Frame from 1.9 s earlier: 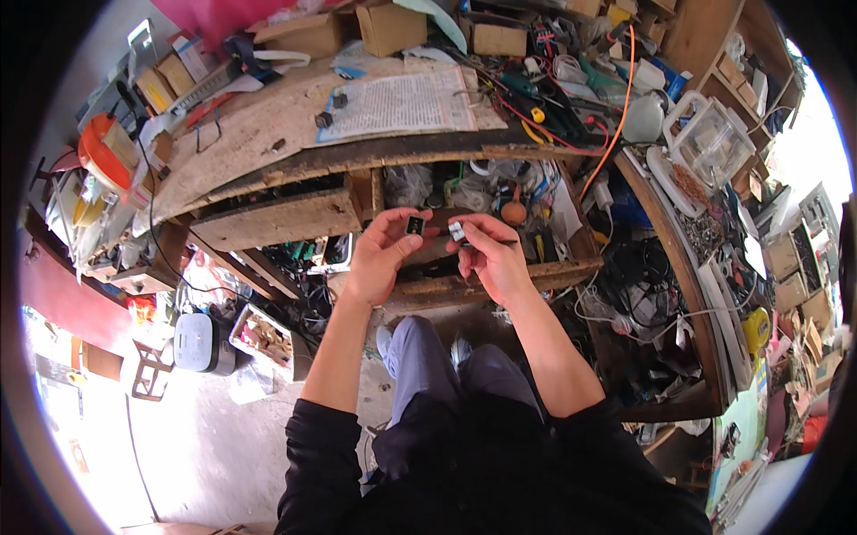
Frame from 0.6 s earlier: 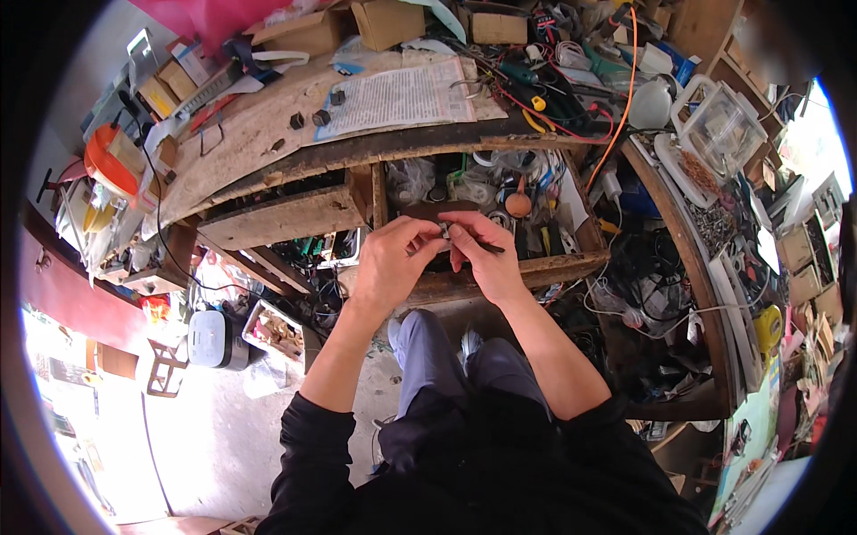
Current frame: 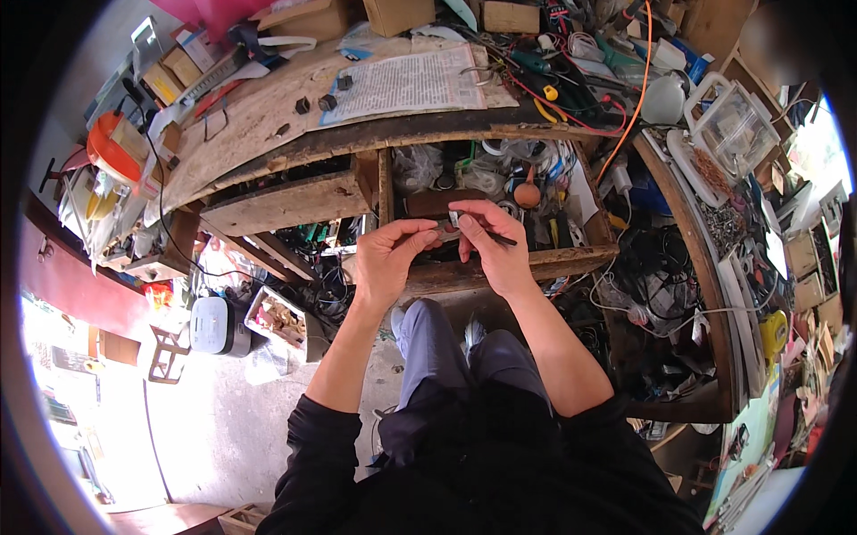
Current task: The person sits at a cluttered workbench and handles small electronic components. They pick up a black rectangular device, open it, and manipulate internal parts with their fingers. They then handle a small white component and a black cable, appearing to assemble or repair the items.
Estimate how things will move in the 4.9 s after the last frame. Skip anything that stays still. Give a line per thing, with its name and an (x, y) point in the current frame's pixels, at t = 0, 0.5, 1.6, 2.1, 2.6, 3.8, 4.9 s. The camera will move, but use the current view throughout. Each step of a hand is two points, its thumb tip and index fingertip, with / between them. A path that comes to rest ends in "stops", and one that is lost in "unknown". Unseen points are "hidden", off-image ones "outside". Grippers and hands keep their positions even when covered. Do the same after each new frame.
small white electronic component: (454, 219) (450, 223) (431, 231) (427, 254) (426, 255) (427, 267) hidden
dark metal tweezers: (493, 237) (488, 237) (467, 217) (476, 242) (454, 258) (456, 271) hidden
left hand: (429, 234)/(432, 223) (372, 135)/(367, 132) (424, 233)/(425, 217) (420, 254)/(420, 239) (419, 268)/(420, 253) (430, 274)/(421, 255) (426, 278)/(421, 265)
right hand: (463, 219)/(452, 207) (459, 222)/(448, 212) (484, 207)/(473, 199) (461, 247)/(456, 238) (445, 262)/(442, 252) (444, 268)/(442, 259) (429, 266)/(427, 262)

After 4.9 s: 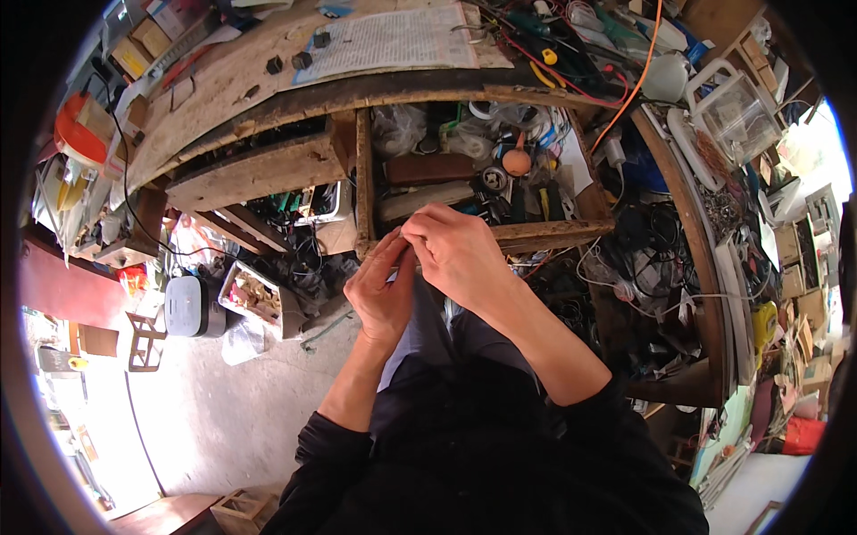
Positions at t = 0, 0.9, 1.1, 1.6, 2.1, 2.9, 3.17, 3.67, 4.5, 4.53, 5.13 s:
dark metal tweezers: hidden (442, 209) (446, 212) (437, 221) (433, 206) (439, 206) (444, 240) (442, 255) (420, 240) (421, 240) (442, 232)
right hand: (413, 237)/(411, 233) (420, 222)/(424, 222) (420, 218)/(423, 219) (415, 229)/(420, 226) (416, 224)/(425, 224) (420, 220)/(424, 219) (427, 240)/(430, 233) (427, 250)/(428, 244) (424, 262)/(421, 253) (423, 260)/(420, 252) (422, 237)/(426, 230)

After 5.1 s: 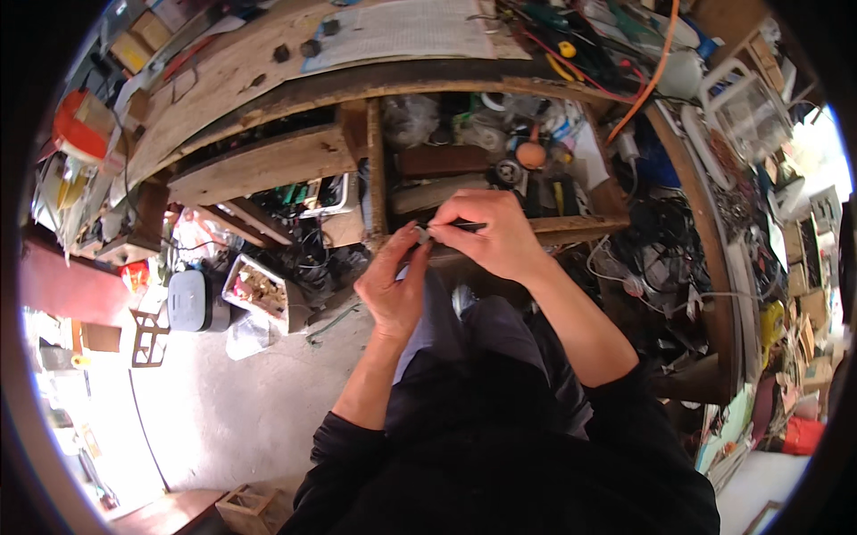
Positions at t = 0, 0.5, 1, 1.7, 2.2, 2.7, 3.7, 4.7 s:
dark metal tweezers: (458, 226) (443, 212) (451, 212) (440, 225) (432, 234) hidden hidden (425, 225)
right hand: (438, 231)/(441, 224) (432, 213)/(434, 217) (437, 215)/(438, 222) (445, 249)/(454, 238) (442, 247)/(445, 238) (442, 255)/(446, 247) (413, 247)/(418, 242) (439, 226)/(436, 218)

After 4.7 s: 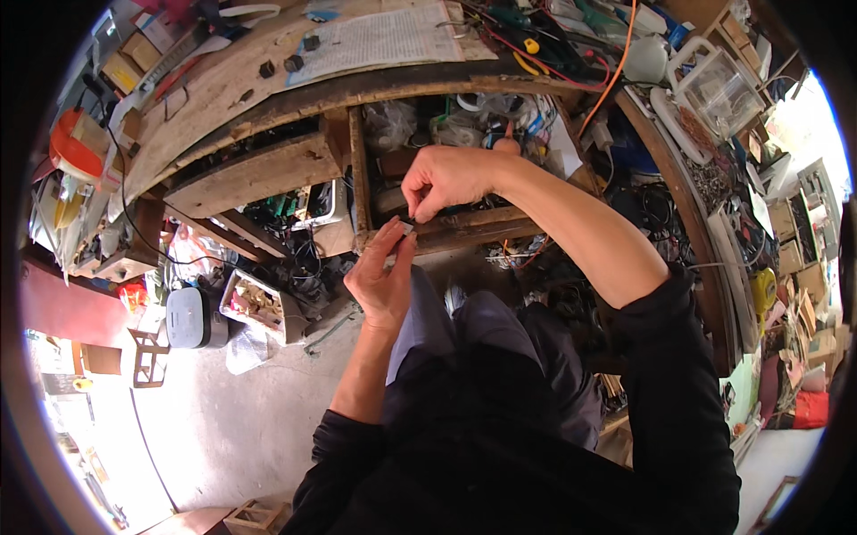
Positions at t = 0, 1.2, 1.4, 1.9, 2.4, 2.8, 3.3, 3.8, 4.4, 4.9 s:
small white electronic component: (406, 229) hidden hidden hidden (414, 228) (410, 229) hidden hidden hidden (372, 225)
dark metal tweezers: (414, 219) hidden hidden hidden (418, 215) (419, 212) hidden hidden (375, 225) (400, 229)
left hand: (411, 237)/(400, 223) (412, 245)/(404, 225) (411, 251)/(402, 234) (412, 246)/(402, 237) (413, 240)/(404, 226) (409, 239)/(400, 222) (391, 216)/(403, 221) (372, 195)/(395, 218) (343, 204)/(378, 218) (353, 204)/(386, 206)
right hand: (427, 220)/(425, 213) (428, 252)/(428, 244) (425, 260)/(426, 258) (402, 232)/(403, 225) (428, 222)/(425, 216) (426, 225)/(422, 216) (417, 235)/(423, 230) (402, 228)/(408, 220) (388, 245)/(394, 240) (390, 237)/(394, 217)

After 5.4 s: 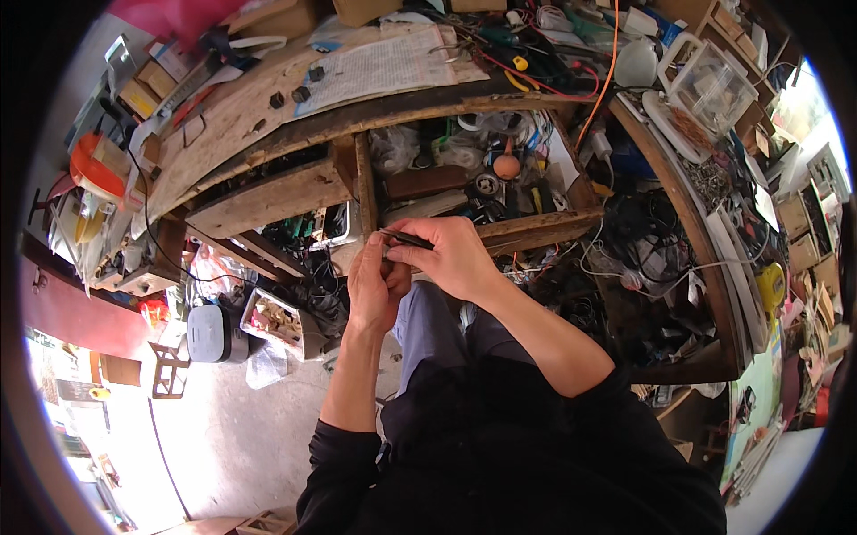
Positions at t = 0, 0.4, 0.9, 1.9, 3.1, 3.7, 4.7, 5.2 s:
small white electronic component: (390, 241) (383, 248) (380, 256) (407, 267) (459, 259) (438, 256) (426, 192) (418, 196)
dark metal tweezers: (410, 239) (405, 257) (398, 256) (427, 260) (473, 243) (452, 240) (461, 186) (451, 186)
left hand: (369, 234)/(401, 227) (362, 234)/(394, 225) (362, 241)/(398, 233) (384, 253)/(417, 252) (355, 325)/(368, 324) (281, 308)/(283, 305) (425, 204)/(426, 186) (417, 201)/(419, 187)
right hand: (393, 249)/(392, 232) (403, 260)/(410, 257) (403, 264)/(407, 253) (420, 269)/(418, 256) (464, 257)/(461, 254) (447, 256)/(445, 252) (442, 194)/(441, 194) (463, 188)/(446, 197)

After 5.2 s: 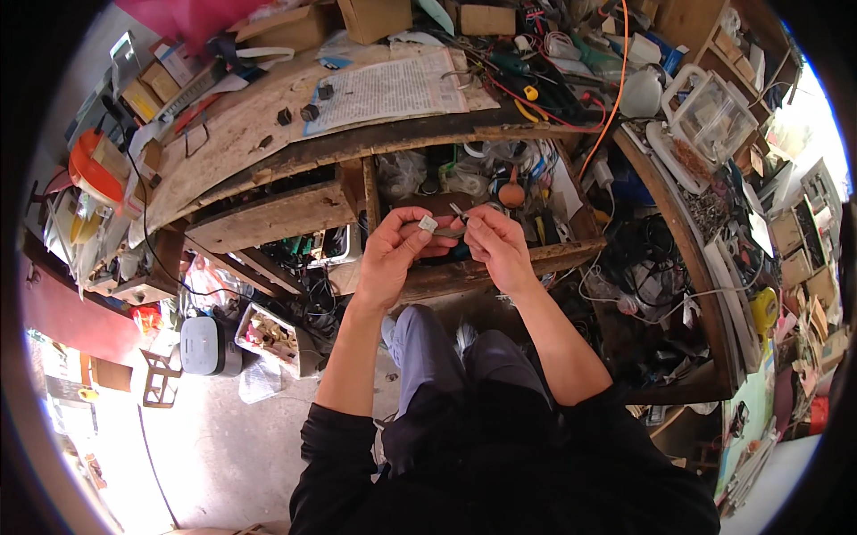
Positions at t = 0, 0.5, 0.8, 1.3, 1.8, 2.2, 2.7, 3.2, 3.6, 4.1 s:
dark metal tweezers: (461, 215) (452, 230) (450, 233) (453, 237) (445, 233) (449, 235) (446, 222) (450, 235) (454, 237) (463, 237)
right hand: (473, 219)/(455, 226) (445, 238)/(441, 233) (442, 238)/(438, 235) (438, 237)/(437, 232) (437, 238)/(434, 235) (439, 236)/(437, 234) (452, 227)/(444, 231) (442, 242)/(443, 235) (444, 242)/(449, 236) (449, 241)/(450, 239)

